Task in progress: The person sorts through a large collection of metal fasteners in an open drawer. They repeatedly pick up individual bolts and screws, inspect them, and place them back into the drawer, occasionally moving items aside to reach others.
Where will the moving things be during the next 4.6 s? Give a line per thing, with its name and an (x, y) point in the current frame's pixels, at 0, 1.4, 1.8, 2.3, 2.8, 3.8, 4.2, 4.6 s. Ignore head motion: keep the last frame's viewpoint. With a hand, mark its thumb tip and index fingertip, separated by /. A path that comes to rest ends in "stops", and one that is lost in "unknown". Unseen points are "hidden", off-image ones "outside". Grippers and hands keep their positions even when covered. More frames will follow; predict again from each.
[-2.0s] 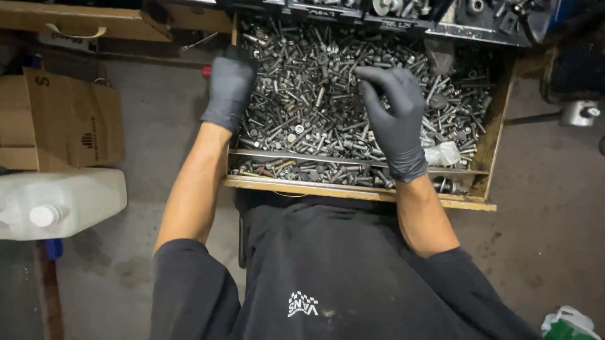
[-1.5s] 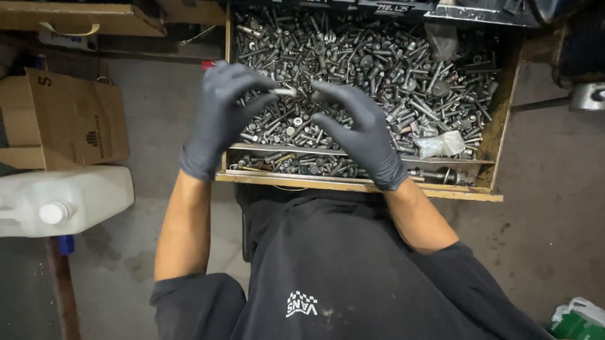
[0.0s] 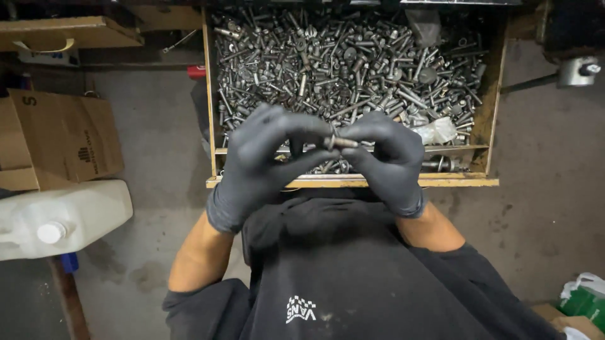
left hand: (338, 153)/(333, 128) (442, 22)/outside (343, 88)/(340, 64) (352, 63)/(355, 66) (344, 75)/(340, 67) (357, 87)/(356, 77) (374, 63)/(372, 56) (378, 132)/(378, 118)
right hand: (337, 151)/(342, 131) (490, 89)/(480, 78) (444, 84)/(436, 74) (396, 91)/(398, 73) (373, 58)/(383, 50) (369, 155)/(367, 148) (390, 141)/(380, 133) (387, 128)/(389, 104)

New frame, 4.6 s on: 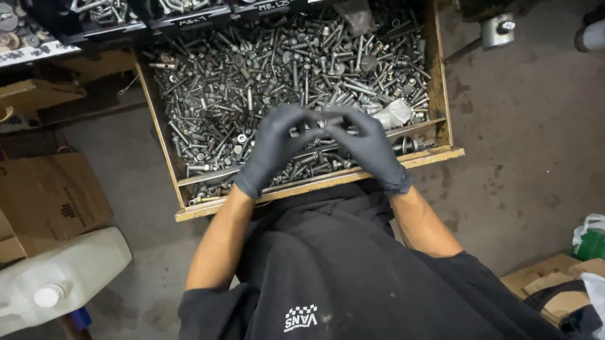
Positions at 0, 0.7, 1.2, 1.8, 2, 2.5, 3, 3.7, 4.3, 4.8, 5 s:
long thin steel bolt: hidden hidden (357, 113) (347, 153) (344, 154) (305, 153) hidden hidden hidden hidden hidden
short bolt with wide head: hidden hidden hidden hidden hidden hidden hidden hidden hidden (244, 100) (268, 129)
left hand: (324, 133)/(320, 119) (329, 39)/(330, 36) (333, 120)/(328, 109) (324, 160)/(315, 149) (321, 162)/(312, 148) (277, 153)/(272, 148) outside (218, 89)/(212, 76) (235, 94)/(233, 79) (246, 103)/(244, 97) (265, 137)/(260, 127)
right hand: (329, 128)/(325, 104) (403, 130)/(403, 120) (365, 118)/(367, 95) (358, 151)/(367, 141) (354, 153)/(363, 141) (332, 145)/(316, 152) (313, 124)/(301, 125) (289, 134)/(281, 127) (298, 133)/(289, 127) (297, 131)/(288, 115) (274, 146)/(270, 113)

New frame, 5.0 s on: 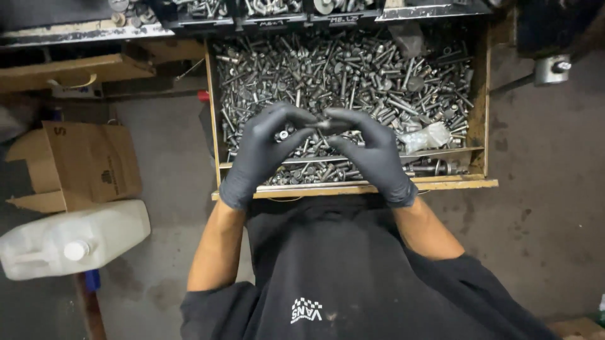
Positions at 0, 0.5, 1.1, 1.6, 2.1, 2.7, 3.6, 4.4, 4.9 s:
left hand: (318, 132)/(317, 121) (269, 112)/(271, 101) (287, 84)/(290, 76) (295, 98)/(294, 93) (302, 95)/(292, 81) (300, 90)/(291, 79) (286, 70)/(287, 80) (324, 131)/(324, 120) (325, 147)/(324, 135)
right hand: (324, 141)/(326, 111) (347, 177)/(340, 164) (365, 152)/(359, 138) (351, 136)/(349, 121) (333, 144)/(329, 134) (350, 141)/(345, 134) (358, 145)/(351, 137) (333, 150)/(339, 123) (330, 148)/(337, 137)

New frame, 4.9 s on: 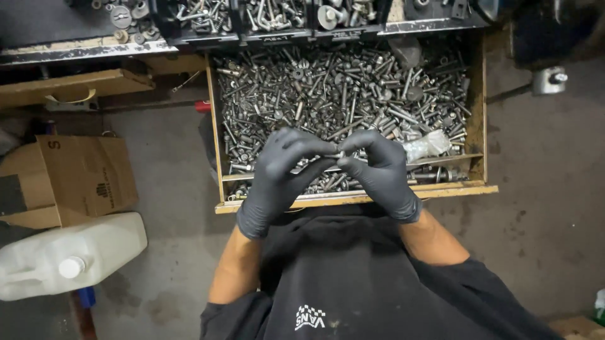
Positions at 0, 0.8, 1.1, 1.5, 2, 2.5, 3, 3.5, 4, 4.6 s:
medium dark steel bolt: hidden hidden hidden hidden (318, 137) (334, 165) (341, 169) hidden hidden hidden
left hand: (336, 158)/(336, 148) (273, 98)/(276, 95) (283, 83)/(276, 82) (289, 72)/(278, 71) (307, 144)/(300, 140) (325, 178)/(323, 167) (329, 181)/(331, 174) (310, 130)/(308, 122) (334, 79)/(322, 71) (340, 132)/(338, 120)
right hand: (339, 159)/(344, 147) (393, 114)/(378, 117) (391, 126)/(377, 129) (387, 132)/(373, 134) (337, 151)/(340, 122) (340, 164)/(341, 149) (367, 149)/(363, 149) (402, 128)/(387, 128) (404, 125)/(391, 126) (340, 146)/(344, 118)

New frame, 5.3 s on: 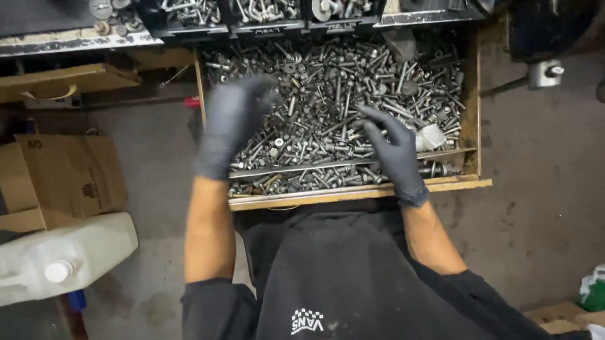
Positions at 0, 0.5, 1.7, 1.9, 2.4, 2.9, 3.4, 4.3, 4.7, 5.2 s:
long silver flange bolt: hidden hidden (315, 78) (331, 112) (335, 143) (329, 143) (326, 146) (297, 109) hidden hidden
left hand: (274, 99)/(275, 82) (314, 96)/(316, 85) (311, 92)/(308, 86) (328, 124)/(327, 116) (332, 156)/(330, 150) (307, 146)/(305, 148) (314, 167)/(306, 147) (289, 128)/(283, 118) (268, 33)/(247, 0) (339, 155)/(312, 89)
right hand: (364, 123)/(358, 107) (397, 124)/(392, 109) (376, 126)/(370, 113) (351, 129)/(344, 112) (339, 130)/(328, 128) (332, 135)/(323, 135) (333, 136)/(320, 134) (345, 117)/(330, 101) (363, 101)/(348, 86) (344, 151)/(346, 128)

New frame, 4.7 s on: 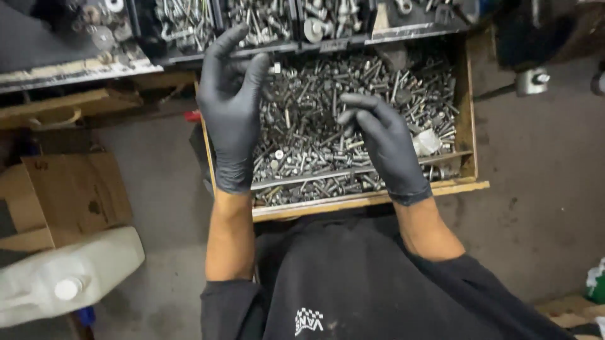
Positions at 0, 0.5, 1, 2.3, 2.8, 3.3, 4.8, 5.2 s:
left hand: (264, 59)/(243, 31) (338, 172)/(309, 112) (281, 147)/(277, 130) (347, 144)/(357, 132) (333, 223)/(331, 199) (310, 217)/(311, 199) (275, 159)/(256, 143) (265, 157)/(262, 141)
right hand: (359, 115)/(343, 101) (343, 167)/(343, 144) (348, 188)/(345, 176) (365, 197)/(355, 190) (380, 183)/(383, 184) (380, 184)/(382, 184) (289, 154)/(293, 146) (289, 141)/(288, 132)

